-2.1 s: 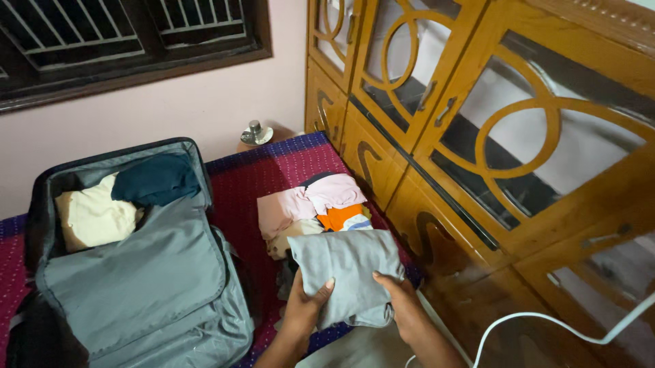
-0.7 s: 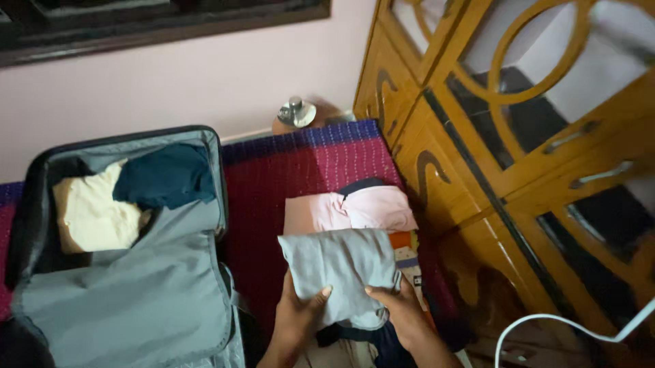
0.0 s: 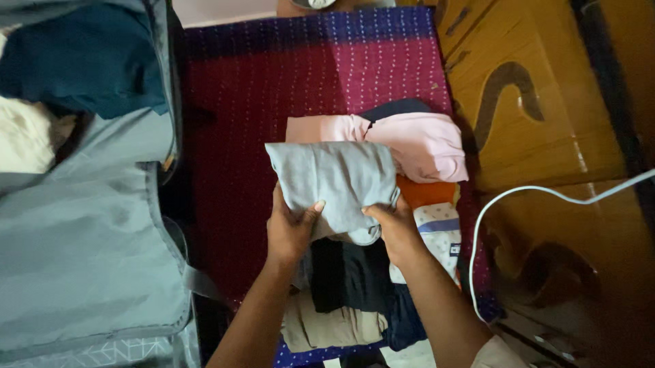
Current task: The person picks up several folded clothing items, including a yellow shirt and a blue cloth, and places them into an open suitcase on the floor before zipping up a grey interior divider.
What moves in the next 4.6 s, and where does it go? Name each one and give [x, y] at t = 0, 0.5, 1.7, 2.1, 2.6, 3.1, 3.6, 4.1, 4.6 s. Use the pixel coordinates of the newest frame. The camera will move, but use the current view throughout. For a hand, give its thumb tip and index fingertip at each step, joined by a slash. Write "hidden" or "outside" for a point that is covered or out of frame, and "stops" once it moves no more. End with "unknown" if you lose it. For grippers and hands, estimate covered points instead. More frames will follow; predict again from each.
folded light grey garment: [336, 188] [339, 168] [331, 144] [333, 149] [333, 148] [336, 150] [326, 158] stops
left hand: [323, 201]/[287, 174] [325, 175]/[294, 151] [333, 157]/[319, 123] [336, 166]/[323, 132] [337, 166]/[323, 136] [337, 169]/[321, 140] [325, 196]/[307, 167] [308, 227]/[288, 197] [308, 249]/[275, 209]
right hand: [365, 211]/[370, 188] [359, 182]/[367, 160] [340, 156]/[340, 125] [344, 165]/[345, 137] [342, 163]/[342, 139] [350, 167]/[353, 139] [359, 187]/[370, 152] [374, 218]/[396, 172] [373, 231]/[413, 185]

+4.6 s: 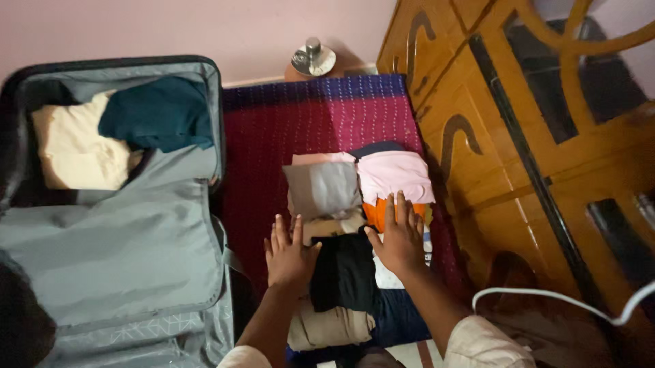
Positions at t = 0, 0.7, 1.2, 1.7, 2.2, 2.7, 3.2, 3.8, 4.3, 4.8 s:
left hand: [320, 243]/[296, 214] [315, 255]/[288, 221] [330, 300]/[299, 264] [342, 317]/[310, 277] [309, 360]/[281, 314] outside/[244, 366] outside outside outside outside
right hand: [367, 229]/[393, 194] [372, 244]/[396, 200] [393, 277]/[419, 226] [400, 294]/[425, 243] [381, 339]/[379, 295] outside/[359, 361] outside outside outside outside

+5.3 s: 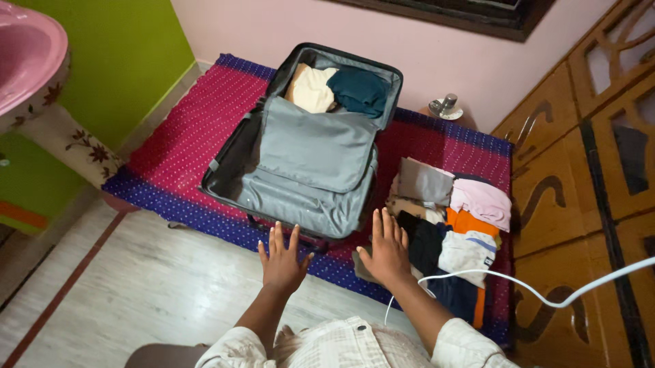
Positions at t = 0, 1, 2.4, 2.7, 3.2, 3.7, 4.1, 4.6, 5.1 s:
folded pale yellow shirt: [311, 89] [311, 89] [311, 89] [311, 89] [311, 89] [311, 89] [311, 89] [323, 82] [325, 85]
left hand: [312, 254]/[295, 225] [293, 222]/[279, 198] [289, 169]/[281, 149] [280, 148]/[272, 129] [291, 109]/[285, 89] [309, 90]/[303, 78] [316, 90]/[308, 81] [322, 91]/[303, 74] [322, 85]/[305, 82]
right hand: [359, 249]/[379, 210] [337, 215]/[356, 183] [332, 175]/[353, 148] [318, 156]/[342, 132] [318, 133]/[342, 114] [326, 107]/[345, 91] [324, 106]/[343, 94] [330, 97]/[344, 98] [333, 87]/[338, 92]

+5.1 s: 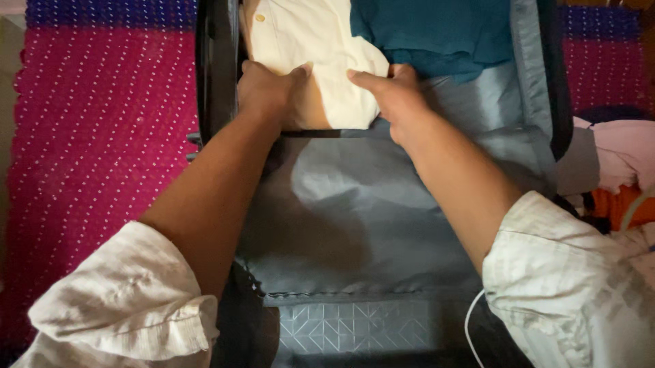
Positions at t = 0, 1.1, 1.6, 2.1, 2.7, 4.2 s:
folded pale yellow shirt: [315, 61] [318, 64] [313, 64] [341, 76] [423, 238] outside
left hand: [310, 70]/[258, 68] [297, 48]/[289, 48] [292, 47]/[284, 32] [315, 61]/[286, 14] [391, 279]/[361, 174] unknown
right hand: [348, 73]/[353, 72] [349, 59]/[335, 56] [351, 60]/[342, 47] [393, 87]/[381, 56] [489, 270]/[462, 189] outside

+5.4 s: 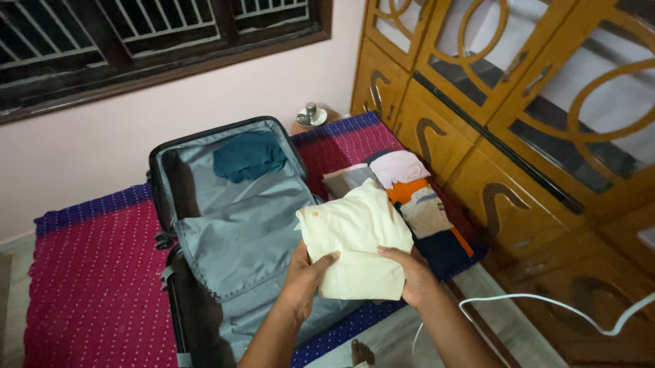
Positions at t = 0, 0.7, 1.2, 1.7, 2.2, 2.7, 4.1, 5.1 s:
folded pale yellow shirt: [358, 243] [394, 265] [449, 262] [472, 245] [464, 225] [461, 194] [419, 205] [398, 199]
left hand: [336, 254]/[329, 236] [378, 274]/[368, 250] [436, 244]/[402, 237] [473, 234]/[460, 230] [419, 200]/[434, 203] [411, 153]/[411, 150] [413, 188]/[412, 192] [400, 195]/[379, 186]
right hand: [382, 252]/[376, 240] [422, 277]/[413, 269] [486, 270]/[471, 255] [507, 252]/[489, 246] [503, 226]/[489, 223] [502, 192]/[484, 186] [440, 197]/[433, 201] [413, 186]/[412, 182]

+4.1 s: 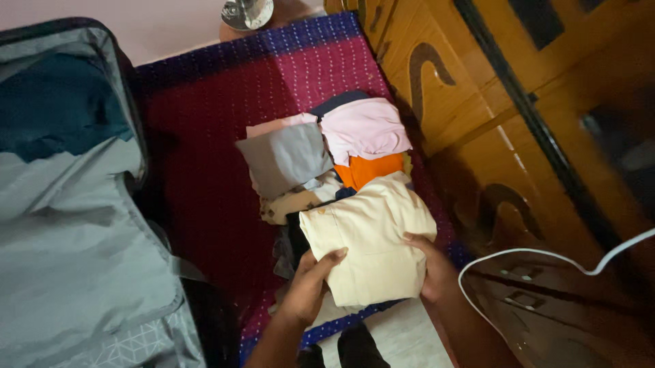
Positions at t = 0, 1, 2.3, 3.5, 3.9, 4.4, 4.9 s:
folded pale yellow shirt: [368, 241] [349, 200] [340, 196] [327, 210] stops
left hand: [341, 250]/[348, 238] [345, 207]/[317, 182] [346, 216]/[331, 185] [327, 242]/[312, 212] [315, 263]/[293, 227] [304, 280]/[263, 239] [300, 309]/[244, 271]
right hand: [406, 237]/[395, 231] [373, 191]/[377, 177] [344, 202]/[345, 179] [344, 225]/[357, 193] [345, 240]/[363, 199] [332, 276]/[353, 217] [343, 303]/[365, 234]

